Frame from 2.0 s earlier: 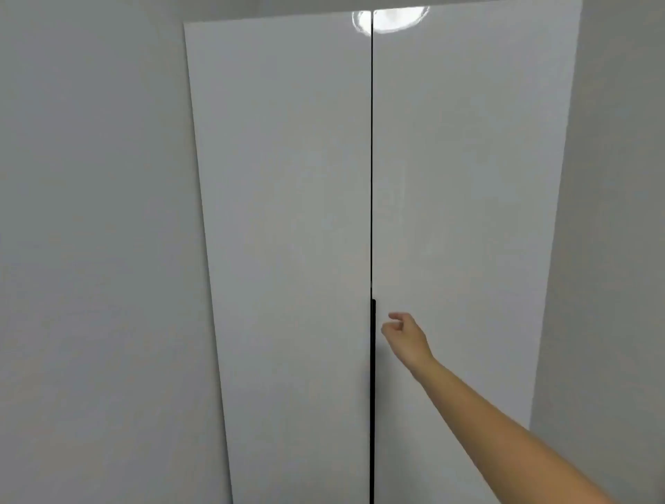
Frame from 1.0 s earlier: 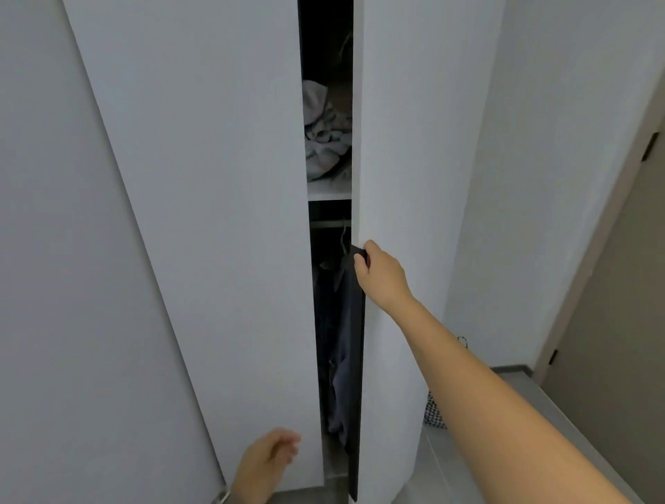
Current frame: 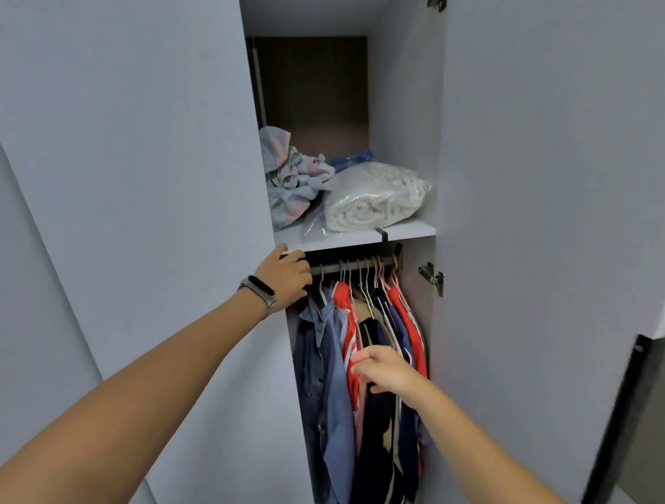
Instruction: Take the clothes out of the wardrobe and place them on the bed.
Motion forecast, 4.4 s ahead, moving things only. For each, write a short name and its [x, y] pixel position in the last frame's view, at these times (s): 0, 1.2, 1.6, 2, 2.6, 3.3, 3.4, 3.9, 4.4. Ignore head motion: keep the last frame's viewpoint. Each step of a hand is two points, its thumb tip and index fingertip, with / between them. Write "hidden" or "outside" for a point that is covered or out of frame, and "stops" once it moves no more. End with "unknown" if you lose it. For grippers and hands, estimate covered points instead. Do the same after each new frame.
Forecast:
plain white wardrobe door: [166, 260] [70, 406] [59, 399] stops
rust-brown pants on blue hanger: hidden [253, 411] [253, 411] [253, 411] [251, 404] [274, 398] [273, 403] [268, 385] [285, 394]
denim shirt on pale hanger: [324, 390] [324, 390] [324, 390] [324, 390] [320, 374] [308, 389] [310, 391] [318, 373] [337, 386]
left hand: [307, 290]/[308, 280] [96, 424]/[99, 452] [208, 430]/[197, 419] [263, 390]/[266, 387] [245, 351]/[227, 349] [262, 343]/[261, 335] [264, 339]/[256, 333] [253, 306]/[259, 307] [276, 327]/[282, 322]
right hand: [357, 367]/[349, 360] [281, 441]/[290, 400] [287, 418]/[289, 405] [325, 384]/[321, 376] [316, 324]/[319, 322] [290, 322]/[291, 318] [291, 319]/[293, 319] [301, 298]/[302, 305] [329, 344]/[330, 342]

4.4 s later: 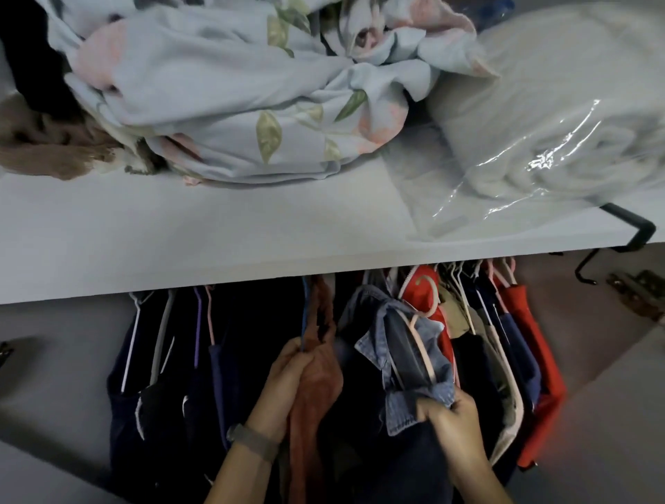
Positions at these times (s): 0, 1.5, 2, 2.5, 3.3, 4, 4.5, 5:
rust-brown pants on blue hanger: [314, 405] outside outside hidden hidden hidden hidden hidden
denim shirt on pale hanger: [395, 416] outside outside hidden hidden hidden hidden hidden
left hand: [316, 355]/[326, 349] outside outside unknown
right hand: [416, 409]/[424, 413] outside unknown

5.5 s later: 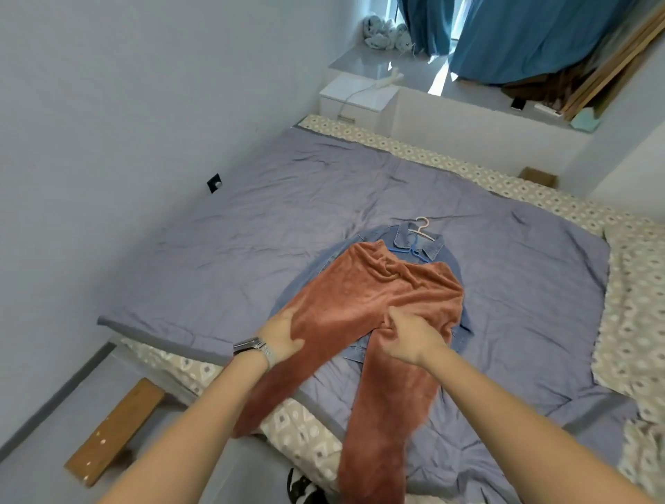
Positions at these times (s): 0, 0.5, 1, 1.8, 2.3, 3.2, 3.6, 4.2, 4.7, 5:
left hand: [303, 341]/[298, 305] outside unknown
right hand: [384, 346]/[391, 329] outside/[298, 476] outside unknown

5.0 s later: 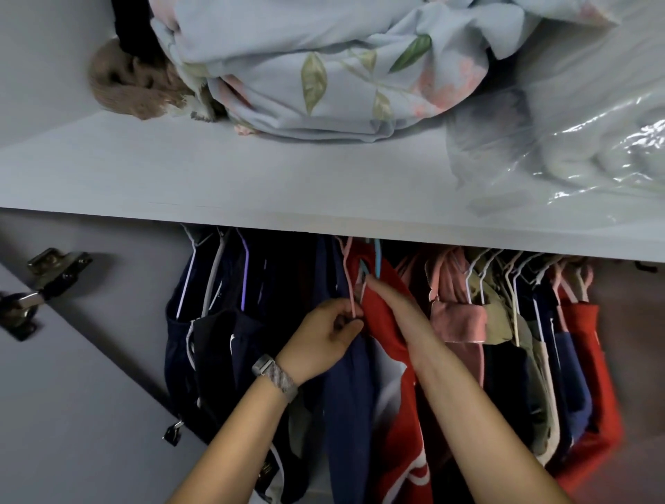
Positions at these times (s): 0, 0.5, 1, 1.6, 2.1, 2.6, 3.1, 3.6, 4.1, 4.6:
blue pants on pink hanger: [348, 400] [360, 436] outside outside hidden hidden hidden hidden hidden hidden
red and white jacket on hanger: [395, 395] [408, 434] [406, 431] outside hidden hidden hidden hidden hidden hidden
left hand: [360, 321]/[366, 315] [375, 403]/[376, 393] [415, 446]/[406, 413] unknown
right hand: [361, 277]/[353, 283] [352, 372]/[355, 375] outside unknown

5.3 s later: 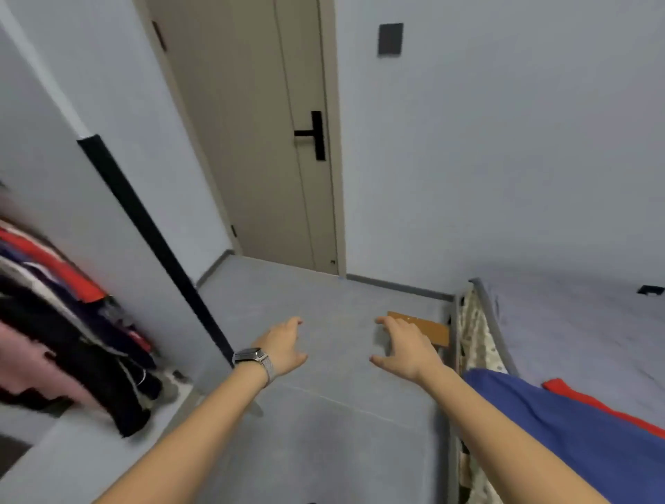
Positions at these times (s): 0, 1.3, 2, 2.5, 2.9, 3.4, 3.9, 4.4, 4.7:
pink pajama shirt on hanger: [42, 369] [42, 369] [16, 393] [2, 414] outside outside outside [16, 400] [79, 402]
khaki and black jacket on hanger: [88, 374] [88, 374] [88, 374] [88, 374] [76, 345] [44, 350] [49, 372] [85, 337] [138, 334]
left hand: [308, 352]/[301, 318] outside outside outside outside outside outside outside outside
right hand: [368, 354]/[376, 317] outside outside outside outside outside outside outside outside

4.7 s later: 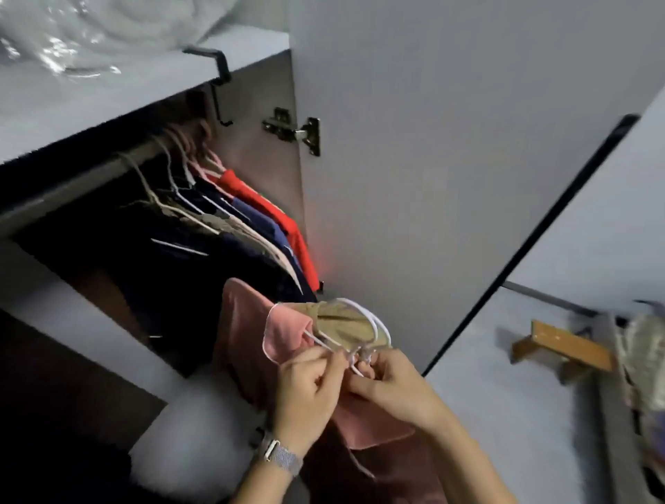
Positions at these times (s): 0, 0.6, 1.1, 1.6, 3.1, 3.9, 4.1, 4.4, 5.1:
pink pajama shirt on hanger: [327, 410] outside outside outside outside outside hidden hidden hidden
khaki and black jacket on hanger: [343, 327] outside outside outside outside outside hidden hidden hidden
left hand: [343, 347]/[351, 379] outside outside outside outside outside [573, 405]/[534, 374] [330, 498]/[282, 477] outside
right hand: [339, 377]/[370, 387] outside outside unknown

